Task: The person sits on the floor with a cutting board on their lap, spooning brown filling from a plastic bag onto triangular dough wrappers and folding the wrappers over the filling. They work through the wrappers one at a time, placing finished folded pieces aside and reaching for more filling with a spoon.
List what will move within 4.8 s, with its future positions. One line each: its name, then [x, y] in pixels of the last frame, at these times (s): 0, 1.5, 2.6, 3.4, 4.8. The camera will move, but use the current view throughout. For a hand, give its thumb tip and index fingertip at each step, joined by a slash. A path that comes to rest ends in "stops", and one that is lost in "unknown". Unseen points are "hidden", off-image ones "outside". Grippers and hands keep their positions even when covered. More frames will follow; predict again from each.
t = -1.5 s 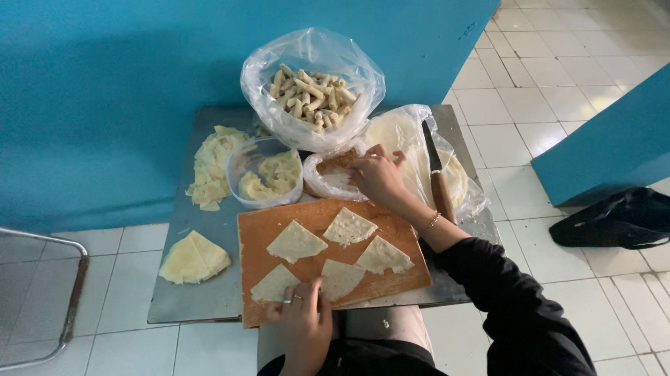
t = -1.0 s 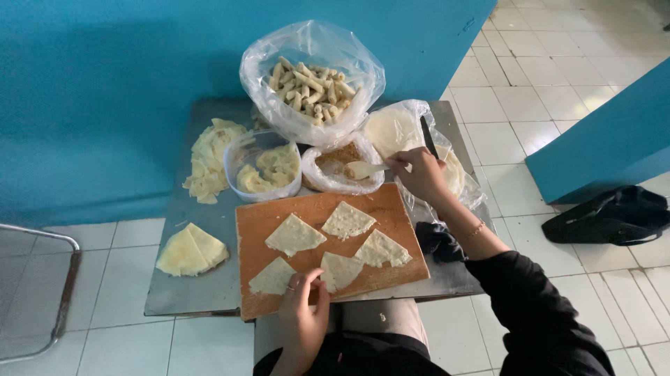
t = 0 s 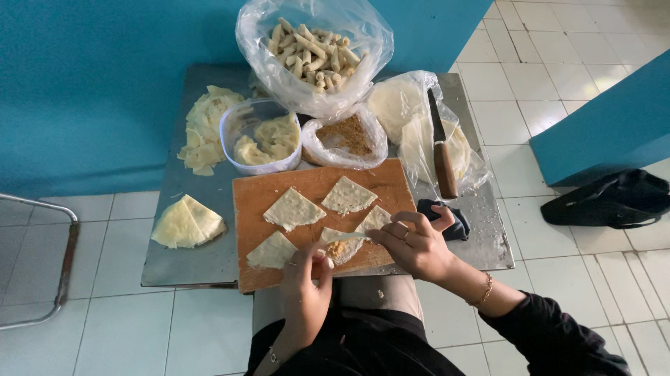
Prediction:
white plastic spoon: [347, 237] [358, 145] stops
triangular dough wrapper: [339, 247] [334, 235] [330, 227] stops
left hand: [325, 261]/[321, 245] [335, 262]/[339, 236] [337, 259]/[334, 236] [329, 236]/[332, 228] [328, 238]/[324, 234]
right hand: [385, 239]/[372, 231] [357, 241]/[357, 234] [347, 245]/[340, 219] [340, 230]/[336, 215] [338, 237]/[336, 229]

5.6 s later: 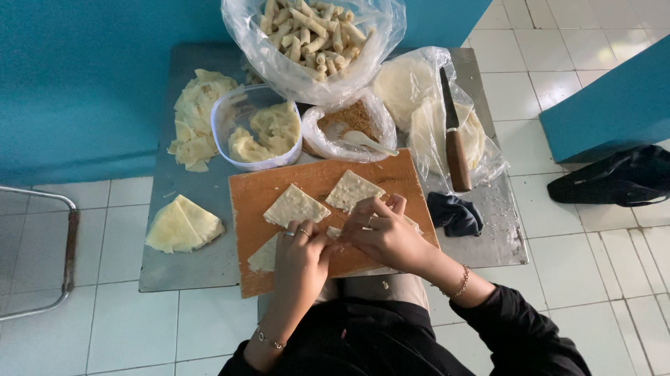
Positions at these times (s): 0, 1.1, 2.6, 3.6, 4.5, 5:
triangular dough wrapper: [334, 233] [335, 229] [324, 221] [274, 250] [253, 254] [238, 251]
left hand: [333, 247]/[329, 242] [337, 239]/[328, 233] [326, 238]/[314, 212] [278, 255]/[275, 241] [256, 260]/[253, 248] [243, 256]/[238, 245]
right hand: [350, 247]/[343, 242] [349, 243]/[342, 234] [337, 231]/[330, 217] [268, 151]/[254, 143] [273, 144]/[260, 130] [244, 159]/[231, 135]

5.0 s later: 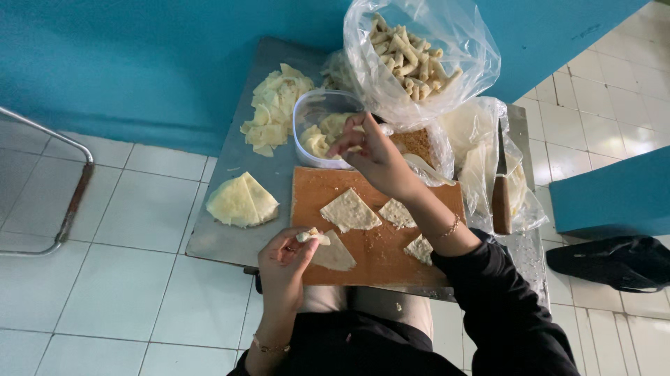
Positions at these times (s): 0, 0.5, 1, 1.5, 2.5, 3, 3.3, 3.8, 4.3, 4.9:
triangular dough wrapper: [312, 237] [297, 240] [239, 184] [272, 146] [303, 180] [378, 255] [396, 271] [402, 268] stops
small torn dough scrap: hidden hidden hidden [283, 125] [324, 155] [387, 245] [409, 262] hidden hidden hidden
left hand: [315, 243]/[313, 231] [303, 247]/[299, 235] [245, 189]/[241, 179] [279, 146]/[275, 140] [305, 189]/[301, 174] [376, 266]/[374, 245] [395, 280]/[393, 263] [399, 277]/[398, 260] [402, 277]/[401, 260] [401, 277]/[403, 258]
right hand: [345, 154]/[344, 129] [265, 137]/[262, 128] [258, 138]/[263, 135] [281, 137]/[283, 134] [335, 165]/[336, 157] [394, 251]/[392, 242] [417, 279]/[412, 262] [421, 271]/[418, 259] [419, 268]/[425, 262] [427, 272]/[431, 264]

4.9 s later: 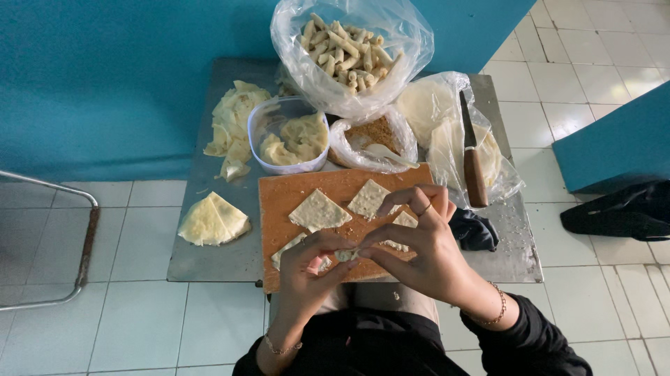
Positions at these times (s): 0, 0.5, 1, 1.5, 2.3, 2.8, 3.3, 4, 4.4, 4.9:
triangular dough wrapper: [347, 255] [348, 259] [350, 258] [360, 260] [367, 266] [370, 267] [367, 264] [369, 267] [367, 269] [368, 273]
left hand: [355, 264]/[352, 246] [356, 269]/[354, 254] [356, 263]/[349, 247] [357, 262]/[363, 254] [373, 275]/[360, 256] [370, 274]/[353, 257] [365, 269]/[355, 254] [366, 274]/[358, 258] [363, 278]/[357, 260] [366, 282]/[356, 263]
right hand: [367, 256]/[368, 247] [362, 260]/[370, 240] [369, 262]/[364, 248] [381, 269]/[368, 256] [401, 274]/[413, 255] [396, 266]/[402, 268] [401, 264]/[395, 263] [412, 269]/[428, 238] [410, 267]/[421, 255] [395, 273]/[400, 272]

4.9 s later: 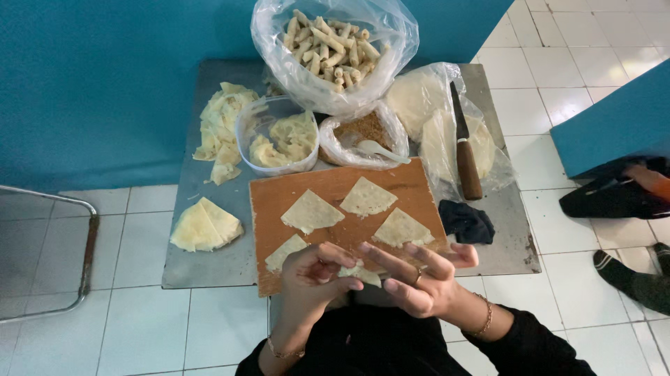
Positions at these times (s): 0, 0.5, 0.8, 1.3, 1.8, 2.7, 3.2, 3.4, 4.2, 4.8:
triangular dough wrapper: [360, 275] [359, 275] [361, 276] [369, 272] [368, 253] [361, 254] [368, 256] [371, 250] [372, 249] [376, 254]
left hand: [358, 284]/[348, 265] [358, 283]/[348, 264] [360, 281]/[352, 266] [368, 280]/[363, 265] [363, 267]/[348, 233] [362, 263]/[346, 233] [368, 267]/[355, 235] [368, 267]/[353, 233] [367, 261]/[364, 248] [374, 262]/[369, 253]
right hand: [387, 273]/[390, 274] [393, 276]/[365, 264] [364, 285]/[365, 267] [370, 276]/[375, 269] [387, 262]/[396, 258] [393, 262]/[394, 258] [398, 251]/[393, 277] [399, 266]/[431, 278] [415, 247]/[429, 255] [417, 254]/[418, 264]

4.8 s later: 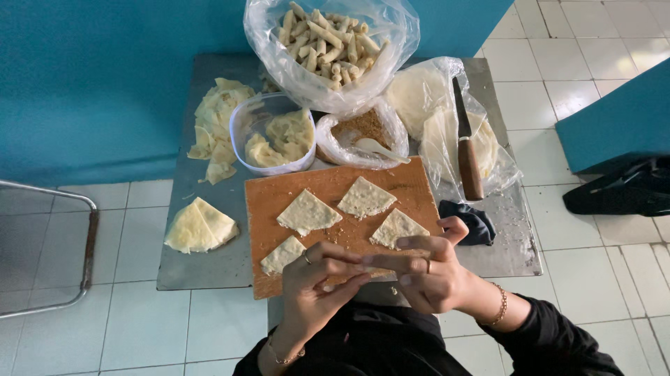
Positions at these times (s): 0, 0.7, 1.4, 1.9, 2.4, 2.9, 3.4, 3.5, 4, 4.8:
white plastic spoon: [378, 148] [378, 148] [378, 148] [378, 148] [380, 156] [378, 144] [365, 145] [368, 139] [357, 197] [298, 270]
triangular dough wrapper: [368, 267] [361, 252] hidden hidden hidden hidden hidden hidden hidden hidden
triangular dough wrapper: [283, 255] [283, 255] [283, 255] [283, 255] [283, 255] [290, 275] [295, 275] [293, 276] [288, 278] [275, 284]
left hand: [366, 276]/[360, 268] [345, 261]/[340, 254] [285, 258]/[289, 245] [292, 266]/[275, 246] [282, 268]/[279, 249] [285, 266]/[275, 243] [279, 268]/[275, 253] [276, 267]/[273, 253] [274, 269]/[271, 257] [268, 273]/[258, 253]
right hand: [411, 267]/[412, 279] [374, 262]/[366, 243] [366, 89]/[359, 71] [388, 216]/[385, 205] [399, 181]/[391, 158] [400, 146]/[395, 142] [390, 138]/[388, 138] [399, 134]/[395, 135] [399, 193]/[391, 190] [345, 290]/[330, 273]

